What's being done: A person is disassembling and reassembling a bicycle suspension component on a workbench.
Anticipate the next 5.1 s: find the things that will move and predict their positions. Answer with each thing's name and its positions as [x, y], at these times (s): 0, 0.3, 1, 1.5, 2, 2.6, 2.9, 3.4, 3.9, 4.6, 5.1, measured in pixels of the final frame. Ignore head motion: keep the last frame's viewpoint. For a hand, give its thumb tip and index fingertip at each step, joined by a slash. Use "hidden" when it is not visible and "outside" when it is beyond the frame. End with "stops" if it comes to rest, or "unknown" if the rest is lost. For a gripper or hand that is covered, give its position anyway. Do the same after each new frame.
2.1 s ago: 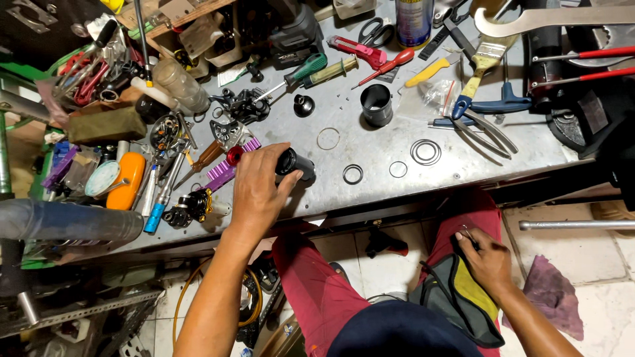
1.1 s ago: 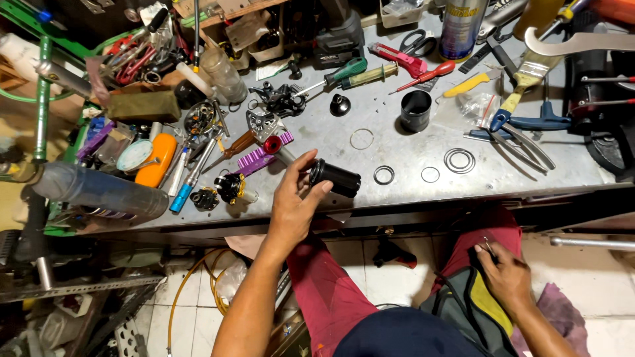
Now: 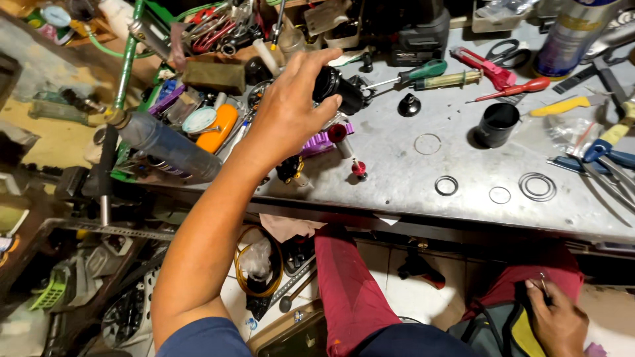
black cylindrical shock air sleeve: [339, 90] [336, 91] [360, 101] [370, 113] [376, 121] [379, 119] [377, 123] [390, 119] [467, 273] [422, 273] [420, 282]
green-handled hook pick: [546, 291] [546, 288] [542, 289] [542, 291] [540, 294] [539, 292] [539, 291] [537, 294] [516, 292] [450, 286] [448, 284]
left hand: [335, 100]/[337, 54] [336, 99]/[329, 60] [360, 110]/[362, 77] [369, 121]/[369, 96] [375, 125]/[379, 99] [374, 127]/[381, 97] [373, 129]/[376, 103] [386, 134]/[388, 102] [456, 283]/[453, 249] [415, 257]/[428, 243] [412, 264]/[431, 253]
right hand: [531, 285]/[532, 284] [530, 281]/[533, 280] [530, 284]/[531, 286] [529, 287]/[529, 287] [526, 289]/[527, 289] [526, 288]/[527, 289] [526, 286]/[526, 287] [524, 284]/[522, 285] [494, 285]/[500, 263] [452, 291]/[444, 279] [449, 286]/[441, 270]

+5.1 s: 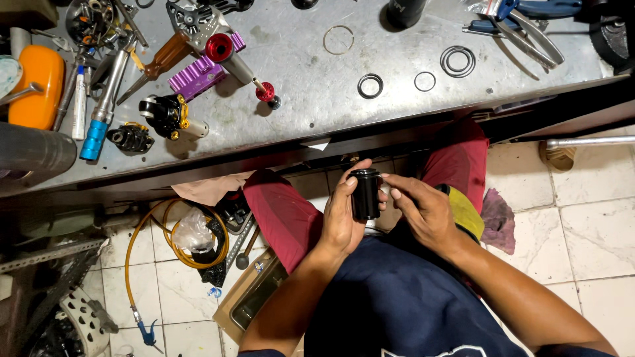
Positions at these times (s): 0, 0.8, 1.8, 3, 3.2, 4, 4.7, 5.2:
black cylindrical shock air sleeve: [365, 194] [368, 195] [365, 198] [376, 195] [377, 199] [371, 195] [369, 194] [362, 195]
green-handled hook pick: [393, 186] [393, 185] [395, 191] [410, 183] [408, 185] [398, 192] [404, 196] [402, 198]
left hand: [353, 179]/[368, 161] [353, 179]/[372, 168] [365, 183]/[366, 166] [369, 185]/[375, 159] [366, 183]/[374, 157] [360, 184]/[364, 154] [362, 187]/[368, 156] [352, 184]/[364, 158]
right hand: [394, 189]/[383, 175] [391, 190]/[383, 179] [397, 191]/[383, 187] [399, 189]/[399, 181] [394, 186]/[395, 181] [390, 193]/[385, 182] [387, 193]/[382, 186] [377, 215]/[383, 196]

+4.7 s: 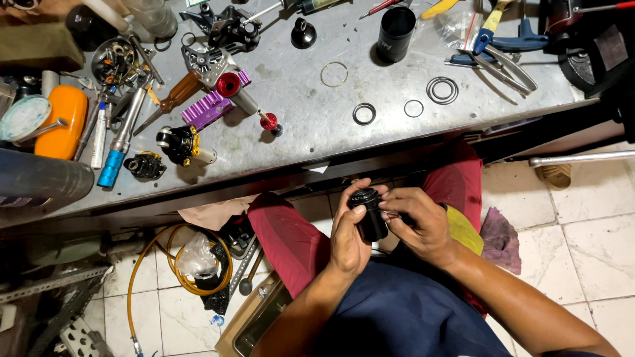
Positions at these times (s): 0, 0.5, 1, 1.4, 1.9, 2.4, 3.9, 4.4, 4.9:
black cylindrical shock air sleeve: [369, 214] [362, 215] [369, 206] [366, 200] [360, 207] [370, 201] [371, 217] [373, 227] [354, 194]
green-handled hook pick: [402, 215] [400, 217] [410, 211] [414, 206] [443, 174] [440, 173] [427, 164] [424, 170] [447, 169]
thin black O-ring: hidden [363, 213] [381, 217] [384, 215] [394, 179] [399, 176] [392, 178] [391, 188] [379, 162]
thin black O-ring: [442, 90] [442, 90] [442, 90] [442, 90] [442, 90] [442, 90] [397, 177] [395, 186] [407, 181]
left hand: [362, 207]/[367, 178] [352, 204]/[363, 180] [363, 216]/[362, 173] [360, 209]/[359, 175] [364, 184]/[366, 180] [390, 186]/[387, 181] [379, 183]/[380, 182] [383, 195]/[386, 193] [379, 179]/[375, 176]
right hand: [385, 213]/[380, 206] [377, 233]/[382, 215] [388, 225]/[391, 210] [389, 214]/[396, 211] [411, 182]/[419, 177] [412, 175]/[419, 165] [416, 171]/[412, 172] [403, 178]/[402, 177] [420, 173]/[421, 175]

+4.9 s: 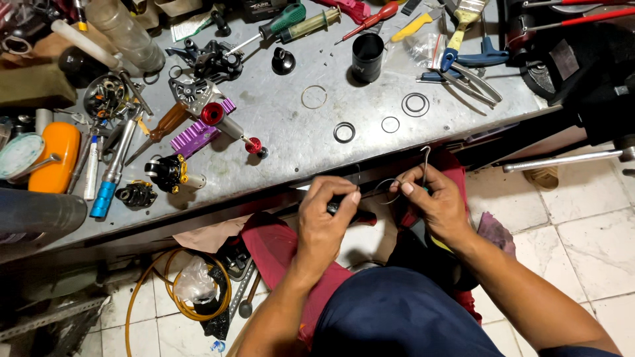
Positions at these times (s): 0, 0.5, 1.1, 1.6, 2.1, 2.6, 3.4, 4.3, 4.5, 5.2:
black cylindrical shock air sleeve: [335, 208] [334, 210] [333, 212] [343, 233] [349, 241] [351, 242] [351, 242] [362, 253] [359, 251] [363, 245]
green-handled hook pick: [425, 178] [431, 178] [413, 191] [401, 195] [391, 199] [391, 199] [383, 211] [385, 223] [391, 224] [393, 230]
thin black O-ring: [357, 176] [340, 126] stops
thin black O-ring: [387, 191] [397, 189] [377, 207] [369, 213] [363, 218] [361, 218] [355, 229] [364, 248] [365, 246] [365, 239]
left hand: [358, 192]/[354, 189] [336, 136]/[337, 141] [340, 208]/[320, 173] [352, 230]/[343, 201] [348, 223]/[354, 207] [353, 225]/[359, 209] [339, 227]/[353, 205] [361, 259]/[355, 240] [366, 261]/[358, 241] [367, 252]/[358, 237]
right hand: [399, 184]/[401, 185] [410, 184]/[412, 184] [393, 198]/[394, 198] [382, 203]/[384, 203] [376, 208]/[376, 207] [376, 209]/[378, 208] [369, 227]/[369, 218] [369, 237]/[366, 232] [371, 233]/[371, 230] [377, 239]/[369, 227]

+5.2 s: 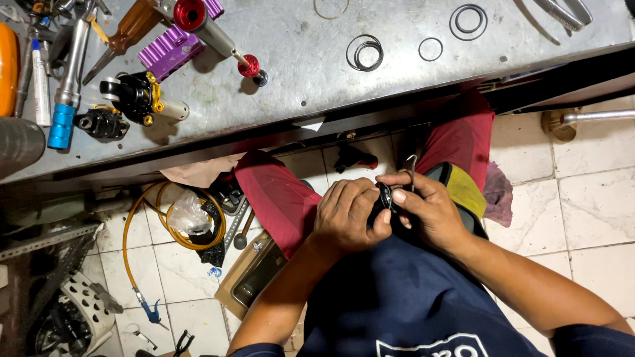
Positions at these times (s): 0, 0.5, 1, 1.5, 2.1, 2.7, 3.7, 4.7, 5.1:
black cylindrical shock air sleeve: [380, 200] [381, 203] [384, 191] [376, 189] [378, 183] [373, 183] [365, 188] [374, 182] [373, 183]
green-handled hook pick: [413, 183] [410, 188] [407, 182] [419, 168] [411, 165] [410, 165] [406, 170] [415, 179] [414, 180]
left hand: [390, 213]/[377, 192] [392, 213]/[379, 195] [382, 194]/[377, 186] [386, 202]/[373, 162] [389, 192]/[373, 163] [369, 188]/[363, 161] [359, 175]/[368, 168] [372, 181]/[359, 152] [372, 183]/[357, 153]
right hand: [394, 192]/[385, 179] [389, 199]/[380, 181] [392, 196]/[381, 172] [398, 182]/[390, 155] [392, 176]/[383, 156] [391, 173]/[381, 150] [383, 179]/[376, 163] [386, 175]/[385, 166] [387, 174]/[382, 166]

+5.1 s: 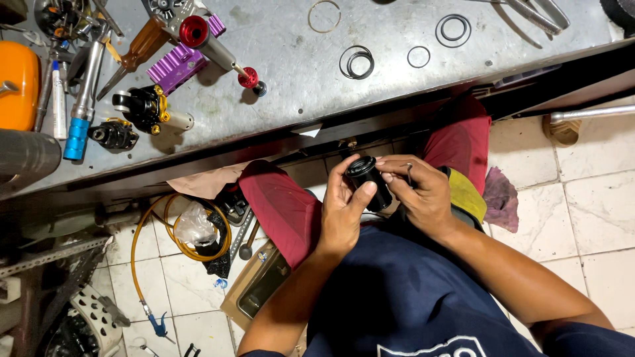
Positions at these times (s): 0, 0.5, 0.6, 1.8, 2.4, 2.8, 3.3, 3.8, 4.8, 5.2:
black cylindrical shock air sleeve: [370, 183] [355, 187] [354, 185] [364, 182] [367, 182] [366, 181] [363, 182] [364, 182] [378, 176] [367, 168]
green-handled hook pick: [410, 178] [411, 174] [412, 179] [392, 196] [401, 188] [405, 187] [398, 187] [385, 173] [411, 176] [397, 183]
left hand: [370, 185]/[355, 156] [346, 174]/[355, 153] [344, 173]/[352, 153] [353, 186]/[348, 153] [352, 188]/[348, 152] [352, 189]/[349, 153] [351, 190]/[346, 154] [351, 191]/[346, 155] [357, 193]/[355, 161] [361, 169]/[363, 149]
right hand: [383, 175]/[378, 167] [386, 174]/[385, 166] [387, 179]/[386, 175] [367, 202]/[378, 174] [373, 198]/[378, 171] [375, 196]/[382, 167] [374, 194]/[375, 171] [378, 190]/[371, 171] [387, 188]/[385, 163] [371, 190]/[385, 163]

